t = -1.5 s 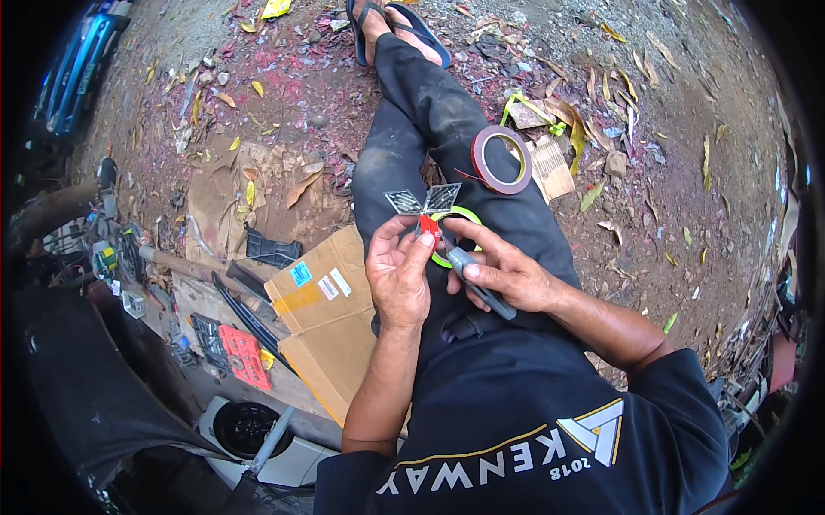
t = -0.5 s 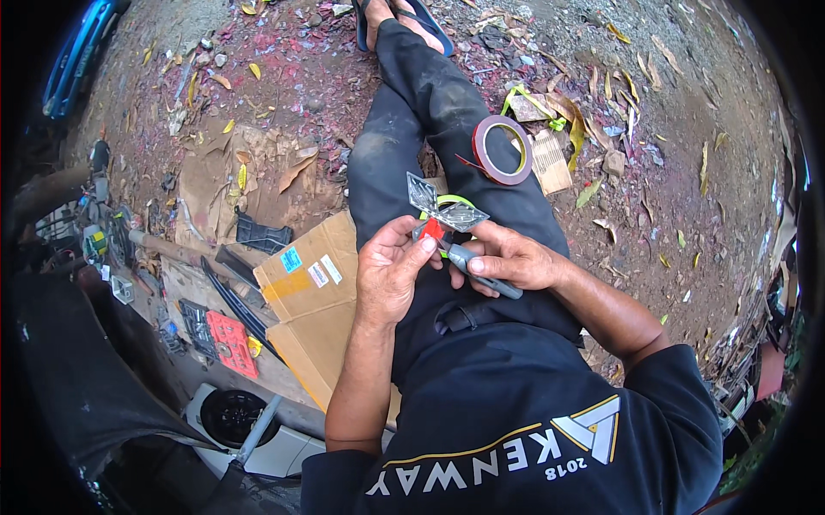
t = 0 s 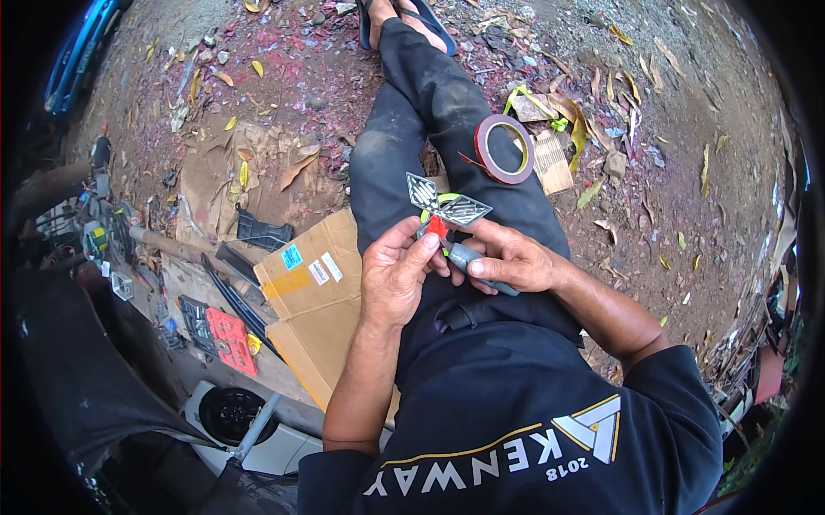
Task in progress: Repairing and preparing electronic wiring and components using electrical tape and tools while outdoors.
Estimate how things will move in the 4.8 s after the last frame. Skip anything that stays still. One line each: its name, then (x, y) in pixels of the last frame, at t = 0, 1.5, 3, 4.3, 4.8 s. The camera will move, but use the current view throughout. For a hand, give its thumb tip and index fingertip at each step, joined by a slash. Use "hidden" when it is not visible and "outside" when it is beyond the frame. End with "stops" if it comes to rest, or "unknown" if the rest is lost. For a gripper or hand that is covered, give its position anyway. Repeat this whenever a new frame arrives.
chrome three-diamond emblem with red tape: (438, 212) (433, 208) (437, 208) (401, 209) (387, 193)
grey utility knife: (481, 268) (472, 259) (483, 263) (469, 261) (584, 154)
left hand: (427, 239)/(427, 217) (425, 233)/(423, 214) (425, 234)/(425, 217) (403, 234)/(399, 222) (396, 208)/(380, 205)
right hand: (470, 265)/(439, 222) (464, 259)/(436, 225) (473, 261)/(438, 226) (458, 240)/(435, 207) (591, 116)/(562, 108)

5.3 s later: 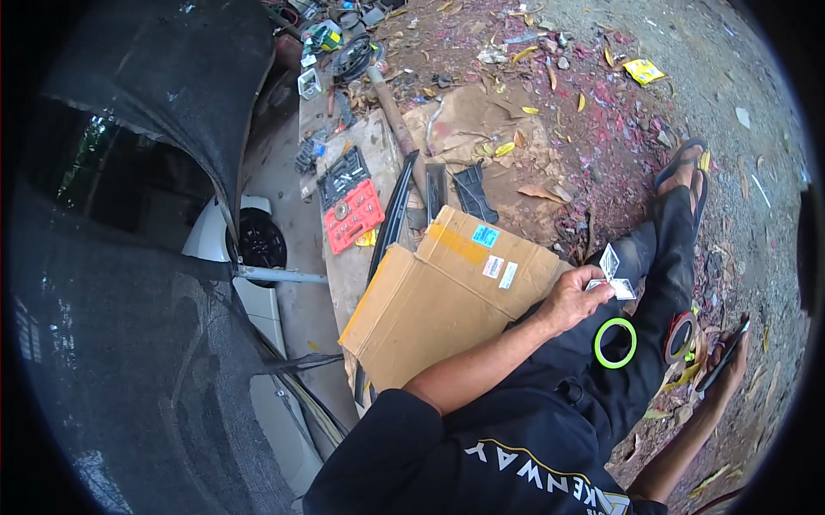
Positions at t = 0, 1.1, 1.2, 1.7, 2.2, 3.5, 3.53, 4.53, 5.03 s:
chrome three-diamond emblem with red tape: (610, 278) (636, 258) (645, 262) (647, 249) (644, 262) (599, 257) (599, 257) (610, 274) (624, 285)
grey utility knife: (723, 357) (713, 355) (715, 359) (695, 320) (690, 327) (645, 372) (645, 370) (627, 340) (620, 389)
red and grey double-sided tape roll: (681, 337) (681, 337) (681, 337) (681, 337) (681, 337) (645, 317) (644, 315) (648, 325) (635, 362)
lime green tape roll: (615, 342) (615, 342) (615, 342) (615, 342) (615, 342) (615, 342) (615, 342) (622, 363) (635, 357)
left hand: (611, 288)/(610, 285) (633, 267)/(631, 261) (640, 266)/(640, 265) (634, 261)/(642, 246) (632, 266)/(637, 255) (590, 264)/(592, 255) (591, 265)/(593, 255) (602, 284)/(604, 273) (614, 291)/(620, 272)
right hand: (744, 334)/(744, 316) (726, 325)/(721, 330) (730, 325)/(723, 332) (684, 308)/(690, 294) (728, 294)/(702, 285) (616, 333)/(626, 306) (616, 332)/(625, 306) (627, 356)/(642, 312) (614, 396)/(628, 367)

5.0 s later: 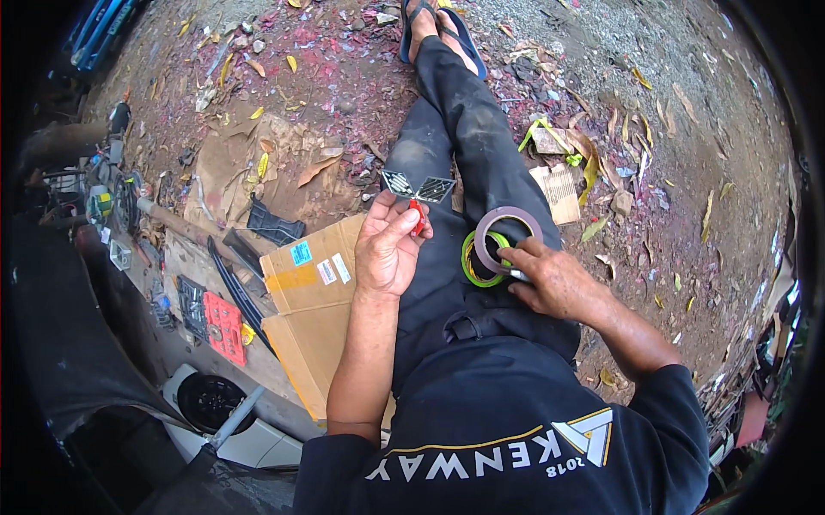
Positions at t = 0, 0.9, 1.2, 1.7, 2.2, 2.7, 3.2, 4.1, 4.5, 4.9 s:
chrome three-diamond emblem with red tape: (416, 197) (446, 219) (449, 219) (452, 220) (455, 223) (461, 220) (465, 228) (460, 233) stops
grey utility knife: (518, 274) (502, 273) (501, 273) (504, 271) (507, 273) (512, 272) (490, 265) (489, 272) (494, 284) (493, 287)
left hand: (410, 214)/(401, 190) (451, 232)/(447, 219) (454, 231)/(451, 219) (456, 232)/(452, 222) (458, 233)/(454, 221) (454, 234)/(444, 208) (452, 245)/(453, 228) (454, 251)/(450, 235) (455, 252)/(452, 241) (456, 258)/(453, 247)
right hand: (519, 285)/(504, 250) (487, 245)/(462, 222) (488, 241)/(461, 223) (487, 240)/(462, 226) (485, 246)/(464, 228) (491, 256)/(467, 233) (486, 276)/(476, 213) (483, 284)/(467, 236) (482, 285)/(461, 247) (481, 283)/(460, 247)

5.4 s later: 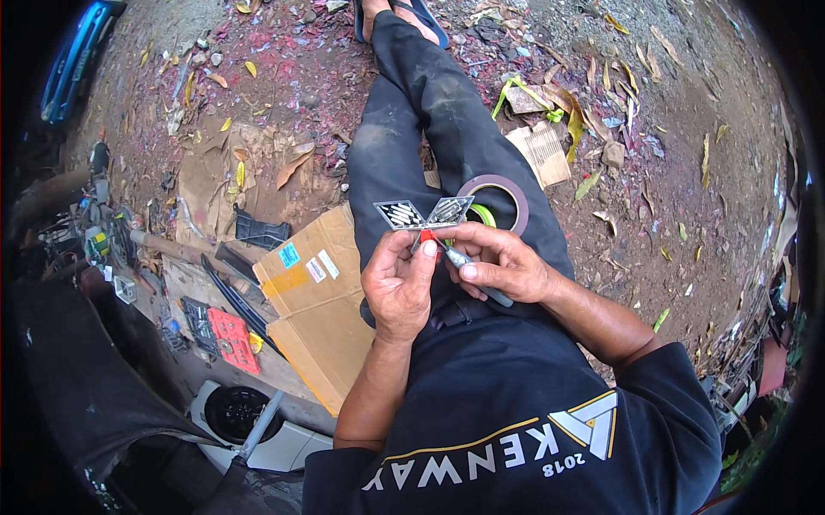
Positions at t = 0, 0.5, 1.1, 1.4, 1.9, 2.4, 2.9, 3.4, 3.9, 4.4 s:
chrome three-diamond emblem with red tape: (425, 223) (428, 228) (427, 233) (425, 233) (428, 233) (427, 241) (426, 243) (425, 251) (421, 250) (418, 247)
grey utility knife: (474, 273) (473, 276) (470, 280) (473, 283) (477, 286) (473, 291) (476, 295) (474, 296) (480, 299) (484, 300)
left hand: (426, 247)/(421, 234) (430, 251)/(427, 242) (431, 256)/(423, 248) (428, 255)/(425, 245) (429, 257)/(428, 243) (433, 263)/(424, 253) (428, 268)/(425, 264) (430, 273)/(427, 269) (427, 271)/(424, 267) (424, 266)/(420, 262)
right hand: (461, 272)/(431, 234) (462, 274)/(434, 239) (458, 277)/(432, 242) (463, 273)/(431, 241) (467, 280)/(430, 243) (465, 289)/(432, 250) (466, 291)/(431, 253) stops

